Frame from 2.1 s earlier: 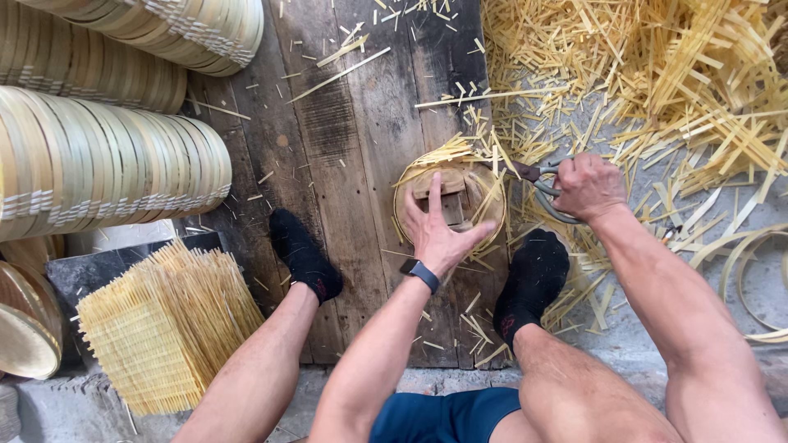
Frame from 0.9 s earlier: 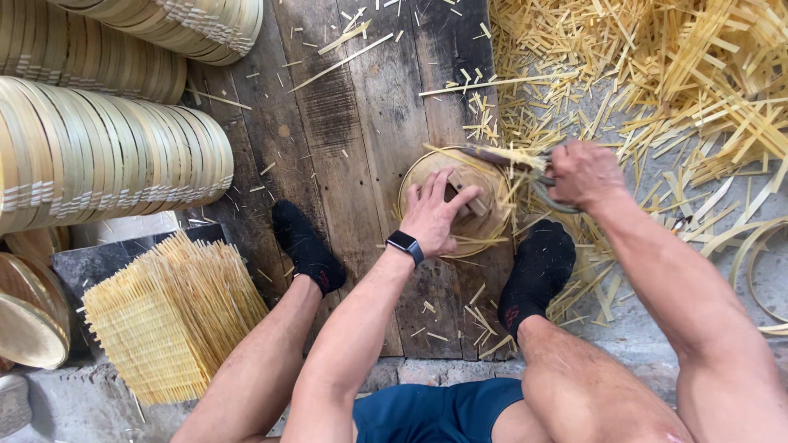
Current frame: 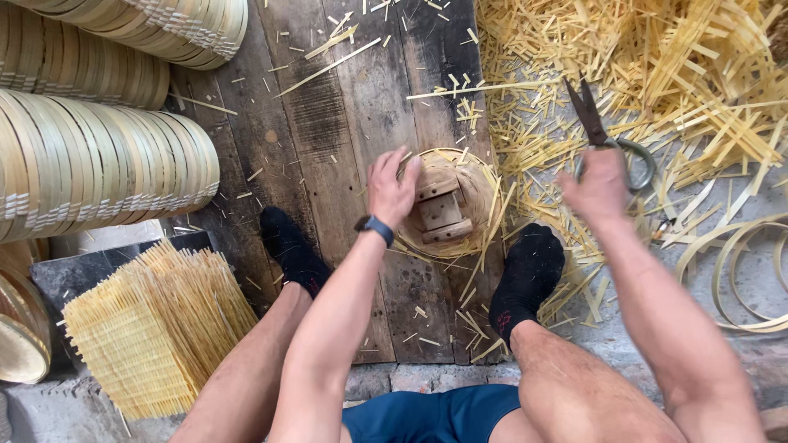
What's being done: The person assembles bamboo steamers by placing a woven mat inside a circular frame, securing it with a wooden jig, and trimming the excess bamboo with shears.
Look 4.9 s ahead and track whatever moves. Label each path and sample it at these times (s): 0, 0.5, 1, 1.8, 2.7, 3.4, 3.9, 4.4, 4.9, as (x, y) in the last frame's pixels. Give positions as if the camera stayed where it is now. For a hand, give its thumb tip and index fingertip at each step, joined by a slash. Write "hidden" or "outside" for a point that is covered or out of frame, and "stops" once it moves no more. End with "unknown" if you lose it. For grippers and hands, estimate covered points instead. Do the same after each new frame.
large metal shears: (603, 141) (637, 162) stops
round wooden jig: (446, 206) (446, 206) (446, 206) (460, 198) (494, 247) (489, 213) (499, 160) (544, 193) (491, 181)
round woven bamboo tray: (446, 204) (454, 213) (452, 214) (464, 200) (486, 212) (438, 216) (356, 168) (419, 186) (463, 214)
left hand: (418, 159)/(399, 141) (454, 157)/(444, 153) (404, 208)/(399, 201) (452, 241)/(452, 232) (470, 222)/(466, 194) (422, 190)/(441, 183) (296, 164)/(315, 146) (342, 177)/(361, 171) (448, 173)/(421, 152)
right hand: (558, 183)/(581, 165) (497, 192)/(503, 193) (526, 206)/(528, 199) (507, 220)/(502, 226) (495, 234)/(479, 225) (529, 207)/(513, 186) (532, 175)/(524, 144) (586, 200)/(602, 168) (557, 238)/(558, 225)

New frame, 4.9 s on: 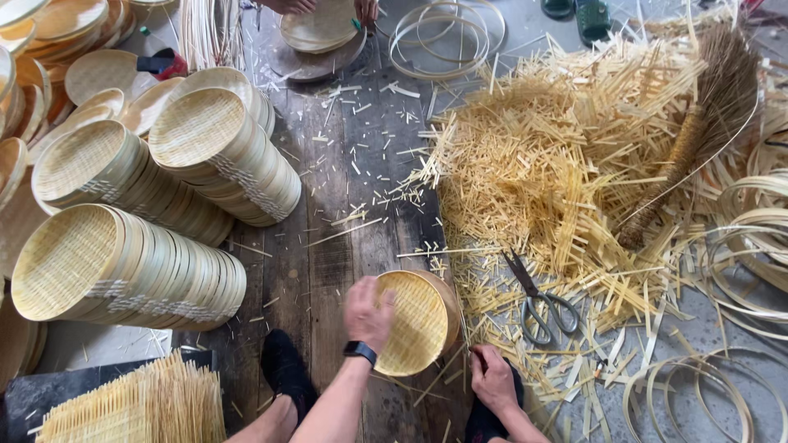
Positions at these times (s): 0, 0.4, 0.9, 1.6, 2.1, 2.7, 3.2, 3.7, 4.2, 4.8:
round woven bamboo tray: (404, 322) (399, 305) (341, 213) (25, 262) (32, 262) (41, 257) stops
square woven bamboo mat: (105, 416) (105, 416) (105, 416) (105, 416) (105, 416) (105, 416) outside outside outside outside
left hand: (394, 291)/(376, 277) (419, 357)/(423, 336) (327, 270)/(337, 255) (67, 292)/(75, 282) (80, 290)/(84, 276) outside outside outside outside outside
right hand: (476, 354)/(476, 345) (471, 351)/(470, 345) (473, 339)/(473, 333) (475, 332)/(474, 327) (474, 332)/(473, 325) (477, 337)/(476, 328) stops

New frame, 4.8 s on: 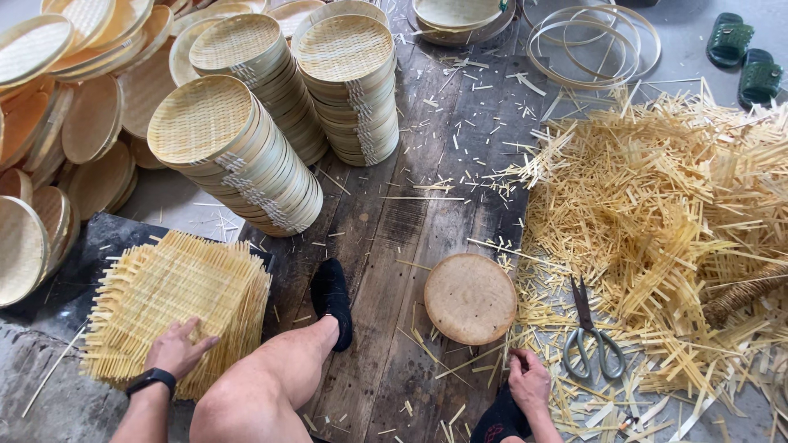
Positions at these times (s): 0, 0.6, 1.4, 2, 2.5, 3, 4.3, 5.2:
square woven bamboo mat: (175, 302) (171, 303) (447, 262) (457, 308) (463, 300) (464, 291) (463, 307) (463, 307)
thin bamboo hoop: hidden hidden outside outside outside outside (539, 354) (506, 405)
left hand: (218, 338)/(195, 315) (207, 340)/(192, 317) (418, 309)/(436, 293) (416, 299)/(411, 291) (445, 312)/(454, 272) (445, 338)/(476, 309) (504, 303)/(514, 301) (476, 281)/(472, 326)
right hand: (514, 356)/(513, 350) (512, 358)/(511, 352) (534, 333)/(515, 329) (500, 328)/(505, 325) (502, 324)/(508, 322) (504, 316)/(510, 314) (581, 320)/(604, 285) (486, 325)/(485, 310)

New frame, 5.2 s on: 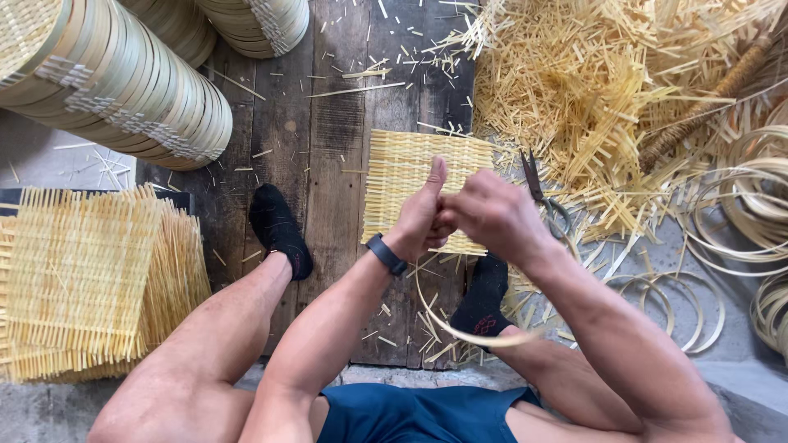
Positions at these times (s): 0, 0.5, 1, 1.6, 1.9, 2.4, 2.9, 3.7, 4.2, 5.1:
thin bamboo hoop: (478, 273) (452, 205) (438, 205) (421, 186) (415, 192) (412, 194) (414, 193) (419, 189) (420, 194) (412, 210)
left hand: (434, 159)/(436, 211) (402, 149)/(402, 174) (380, 152)/(390, 169) (370, 166)/(365, 160) (367, 187)/(369, 164) (368, 186)/(365, 174) (369, 187)/(362, 178) (399, 139)/(395, 124) (420, 133)/(420, 133) (418, 138)/(413, 146)
right hand: (452, 208)/(449, 192) (536, 160)/(507, 185) (511, 165)/(509, 200) (477, 188)/(482, 179) (464, 189)/(471, 186) (463, 192)/(469, 187) (464, 192)/(472, 187) (409, 210)/(425, 171) (391, 217)/(388, 193) (433, 140)/(430, 155)

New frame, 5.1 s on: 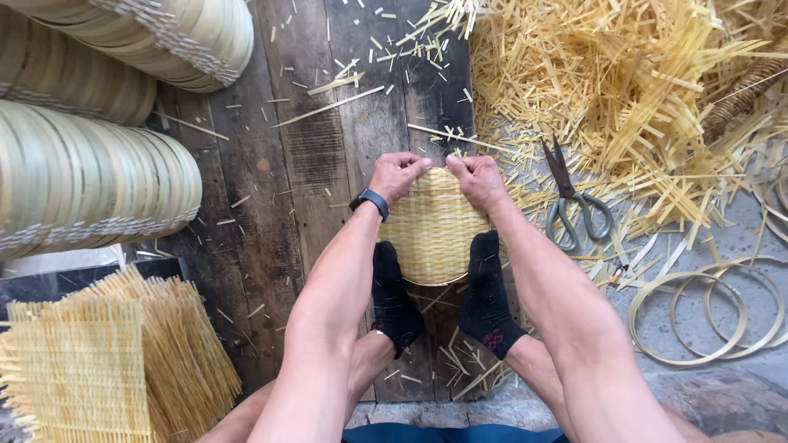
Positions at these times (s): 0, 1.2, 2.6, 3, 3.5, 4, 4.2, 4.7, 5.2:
large metal shears: (569, 194) (558, 222) (502, 217) (504, 219) (499, 220) (509, 221) (507, 225) (510, 230) (497, 224)
round wooden jig: hidden (416, 227) (439, 241) (441, 242) (439, 249) (438, 245) (440, 248) (438, 252) (432, 248)
square woven bamboo mat: (436, 226) (417, 215) (437, 238) (436, 242) (429, 249) (428, 244) (433, 246) (429, 250) (425, 244)
thin bamboo hoop: (436, 226) (412, 228) (438, 242) (440, 244) (439, 250) (436, 247) (441, 249) (437, 252) (433, 248)
left hand: (428, 161)/(424, 167) (433, 235)/(374, 196) (476, 253)/(444, 204) (474, 250)/(461, 215) (474, 252)/(468, 241) (467, 253)/(438, 221) (473, 261)/(447, 226) (462, 280)/(454, 240) (457, 265)/(414, 212)
right hand: (446, 158)/(446, 174) (553, 254)/(554, 245) (507, 231)/(536, 218) (503, 230)/(535, 212) (517, 222)/(529, 217) (528, 222)/(540, 220) (507, 230)/(534, 215) (512, 228)/(531, 219) (500, 241)/(532, 213)

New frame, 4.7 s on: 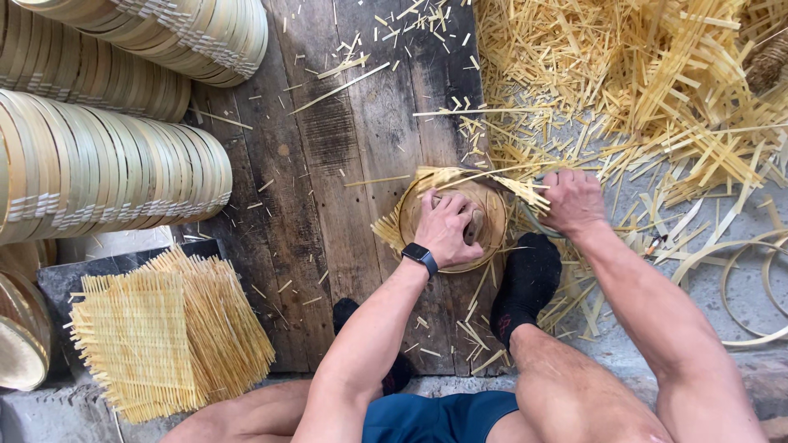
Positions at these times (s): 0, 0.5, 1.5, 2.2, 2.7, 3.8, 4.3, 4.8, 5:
large metal shears: (529, 197) (513, 191) (507, 183) (516, 183) (506, 182) (663, 177) stops
left hand: (478, 248)/(470, 209) (473, 233)/(427, 182) (467, 253)/(470, 202) (481, 220)/(447, 177) (476, 239)/(465, 188) (472, 178)/(466, 167) (481, 168)/(475, 161) (417, 194)/(415, 190) (419, 196)/(415, 195)
right hand: (535, 197)/(556, 186) (521, 210)/(556, 180) (532, 182)/(543, 180) (527, 194)/(554, 175) (519, 204)/(544, 181) (519, 216)/(528, 212) (508, 208)/(514, 212) (510, 218)/(520, 226) (514, 218)/(523, 224)

